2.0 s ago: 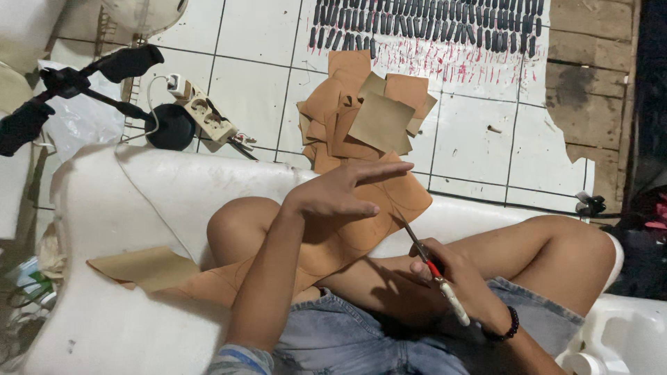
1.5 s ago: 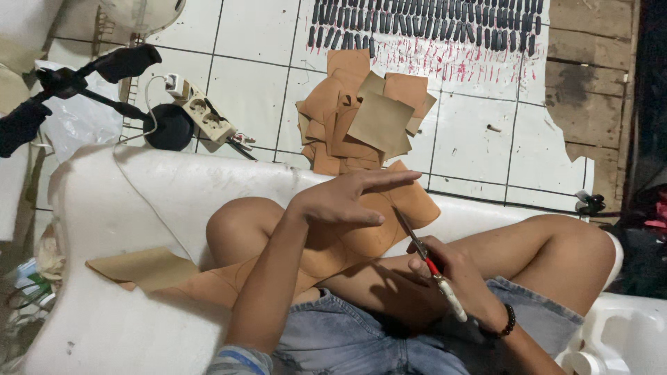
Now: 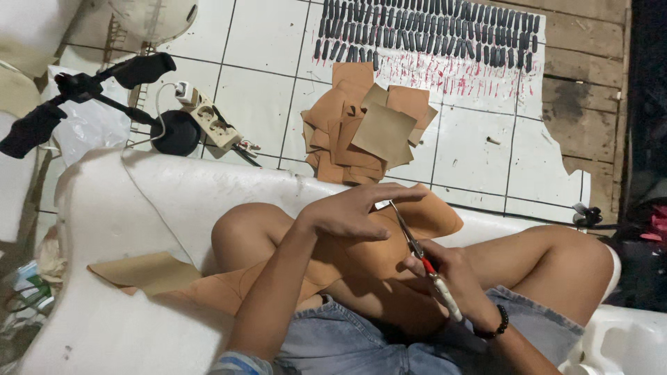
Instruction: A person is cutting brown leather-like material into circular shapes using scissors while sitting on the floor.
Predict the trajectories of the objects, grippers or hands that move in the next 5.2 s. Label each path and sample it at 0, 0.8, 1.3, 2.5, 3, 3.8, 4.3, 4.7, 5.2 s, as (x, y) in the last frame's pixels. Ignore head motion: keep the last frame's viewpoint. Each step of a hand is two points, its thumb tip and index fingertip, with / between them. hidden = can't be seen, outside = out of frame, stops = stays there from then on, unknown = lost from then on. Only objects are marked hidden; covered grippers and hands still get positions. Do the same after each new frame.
red-handled scissors: (425, 264) (428, 264) (504, 215) (436, 272) (434, 271) (436, 274) (433, 269) stops
long brown leather strip: (328, 258) (327, 255) (353, 246) (324, 261) stops
cut brown leather piece: (430, 214) (371, 97) stops
left hand: (382, 231)/(426, 195) (383, 203)/(413, 172) (418, 226)/(446, 161) (382, 217)/(417, 168) (394, 228)/(422, 179) (381, 218)/(412, 178) (392, 228)/(422, 183) (389, 234)/(429, 191) (393, 229)/(426, 178)
right hand: (406, 261)/(404, 265) (413, 259)/(402, 252) (461, 206)/(479, 184) (417, 272)/(420, 271) (417, 269)/(416, 268) (418, 272)/(417, 269) (415, 268)/(426, 274) (414, 263)/(428, 274) (414, 264)/(417, 263)

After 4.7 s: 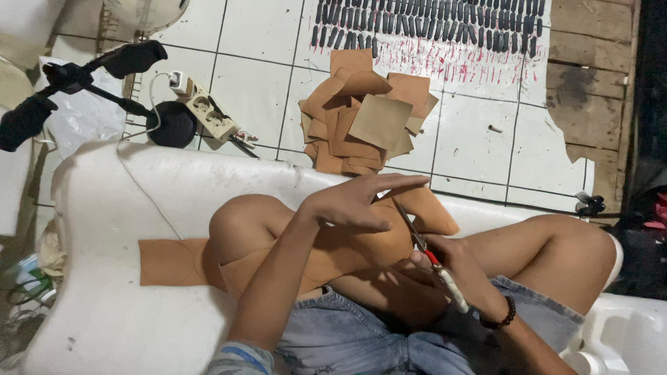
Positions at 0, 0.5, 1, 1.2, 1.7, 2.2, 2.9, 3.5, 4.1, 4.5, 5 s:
red-handled scissors: (429, 256) (431, 255) (421, 271) (435, 243) (502, 204) (477, 210) (442, 264) stops
long brown leather strip: (325, 256) (324, 256) (306, 248) (324, 251) (354, 237) (344, 236) (334, 239) (334, 238) (332, 241) (333, 244) (332, 247)
cut brown leather piece: hidden (418, 189) (372, 118) stops
left hand: (387, 225)/(427, 180) (391, 220)/(424, 168) (334, 181)/(367, 141) (404, 205)/(441, 164) (421, 215)/(445, 150) (393, 205)/(417, 184) (392, 207)/(417, 172) (391, 212)/(419, 175) (394, 218)/(421, 177) (397, 224)/(423, 183) (396, 228)/(425, 187)
right hand: (412, 254)/(427, 264) (413, 254)/(415, 254) (405, 265)/(400, 262) (415, 273)/(430, 227) (456, 197)/(475, 176) (448, 204)/(454, 192) (424, 263)/(421, 260) stops

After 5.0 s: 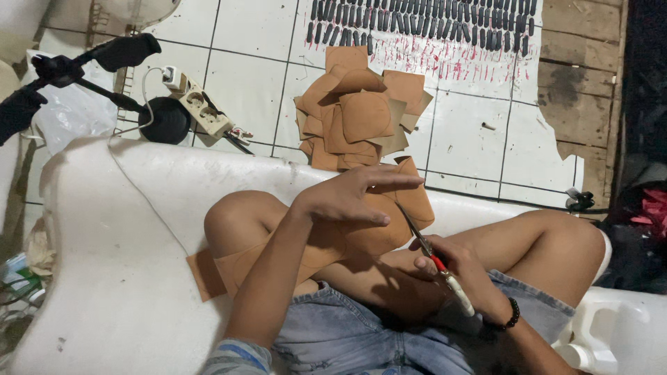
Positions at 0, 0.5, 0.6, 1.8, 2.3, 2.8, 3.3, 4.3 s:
red-handled scissors: (435, 259) (429, 255) (429, 254) (432, 263) (430, 234) (491, 202) (467, 220) (426, 259)
long brown leather strip: (327, 242) (328, 246) (327, 245) (316, 235) (330, 242) (359, 226) (345, 220) (326, 231)
cut brown leather piece: hidden hidden (419, 202) (399, 145) (378, 123) stops
left hand: (391, 223)/(420, 182) (396, 232)/(426, 191) (395, 232)/(425, 189) (359, 176)/(396, 135) (397, 188)/(420, 158) (417, 200)/(426, 135) (383, 202)/(409, 166) (372, 199)/(402, 162)
right hand: (416, 259)/(414, 255) (413, 254)/(428, 264) (412, 255)/(426, 262) (413, 258)/(409, 257) (405, 239)/(409, 206) (438, 194)/(457, 171) (442, 213)/(444, 198) (408, 255)/(408, 252)

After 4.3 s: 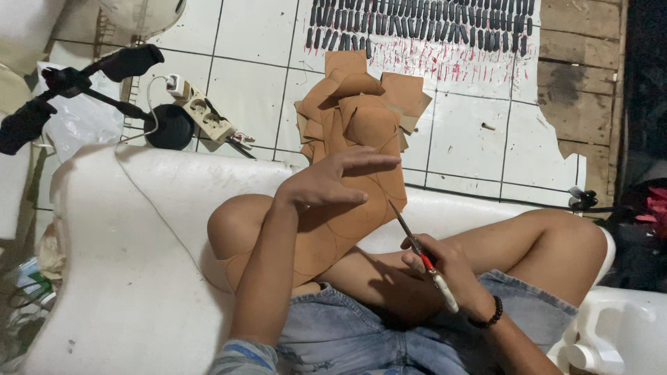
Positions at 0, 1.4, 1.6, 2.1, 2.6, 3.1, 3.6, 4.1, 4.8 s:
red-handled scissors: (423, 258) (421, 251) (420, 248) (421, 246) (420, 244) (419, 243) (409, 267) (430, 217) (472, 207)
long brown leather strip: (323, 231) (322, 241) (324, 242) (317, 236) (321, 237) (320, 243) (297, 236) (336, 242) (360, 227)
cut brown leather piece: hidden hidden hidden hidden hidden (392, 183) (373, 126) stops
left hand: (367, 200)/(396, 164) (372, 213)/(409, 175) (376, 217)/(415, 180) (371, 196)/(395, 169) (375, 204)/(402, 180) (375, 206)/(403, 179) (308, 172)/(343, 135) (407, 191)/(438, 164) (382, 204)/(413, 172)
right hand: (405, 255)/(406, 252) (401, 248)/(408, 248) (402, 245)/(413, 250) (401, 240)/(405, 242) (401, 236)/(400, 238) (402, 238)/(400, 238) (391, 264)/(389, 263) (397, 218)/(406, 186) (450, 203)/(449, 184)

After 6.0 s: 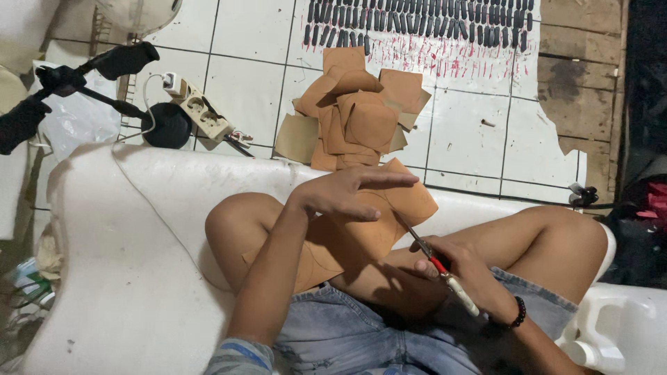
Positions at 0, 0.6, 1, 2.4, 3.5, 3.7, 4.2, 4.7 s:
red-handled scissors: (436, 262) (435, 263) (432, 261) (428, 255) (433, 227) (451, 203) (483, 184) (446, 254)
long brown leather strip: (339, 237) (334, 234) (334, 238) (337, 247) (343, 235) (361, 221) (402, 198) (366, 180)
cut brown leather piece: hidden hidden hidden (427, 211) (375, 100) stops
left hand: (380, 217)/(413, 181) (374, 205)/(400, 176) (377, 209)/(404, 190) (385, 226)/(418, 208) (391, 186)/(421, 152) (417, 179)/(428, 120) (390, 193)/(424, 169) (364, 180)/(394, 145)
right hand: (416, 263)/(413, 255) (415, 265)/(413, 257) (415, 261)/(410, 257) (407, 256)/(426, 268) (414, 228)/(411, 205) (415, 206)/(428, 175) (455, 180)/(467, 163) (428, 252)/(413, 242)

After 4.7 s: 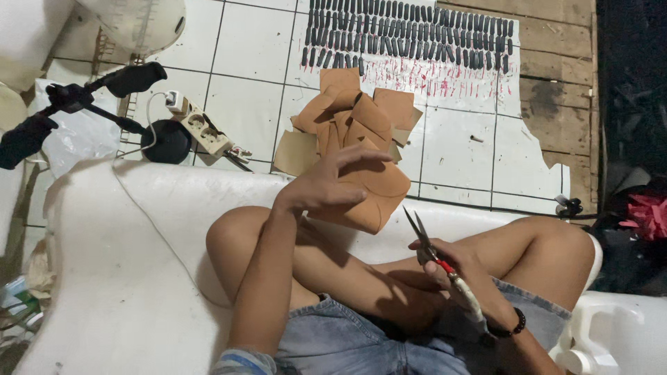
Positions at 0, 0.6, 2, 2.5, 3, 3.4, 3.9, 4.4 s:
red-handled scissors: (442, 264) (426, 270) (428, 271) (424, 263) (422, 264) (420, 263) (427, 267) (426, 251)
long brown leather strip: (365, 193) (376, 209) (367, 213) (377, 227) (377, 235) (378, 242) (367, 237) (357, 216)
cut brown leather piece: hidden hidden hidden hidden hidden hidden (404, 200) (335, 130)
left hand: (363, 193)/(391, 159) (369, 215)/(403, 178) (369, 217)/(391, 184) (381, 229)/(408, 193) (385, 235)/(412, 196) (387, 247)/(416, 203) (383, 231)/(412, 179) (367, 206)/(382, 160)
right hand: (425, 262)/(410, 253) (408, 270)/(407, 269) (411, 270)/(407, 266) (408, 261)/(412, 270) (404, 260)/(412, 266) (402, 261)/(408, 268) (408, 264)/(410, 258) (401, 246)/(399, 237)

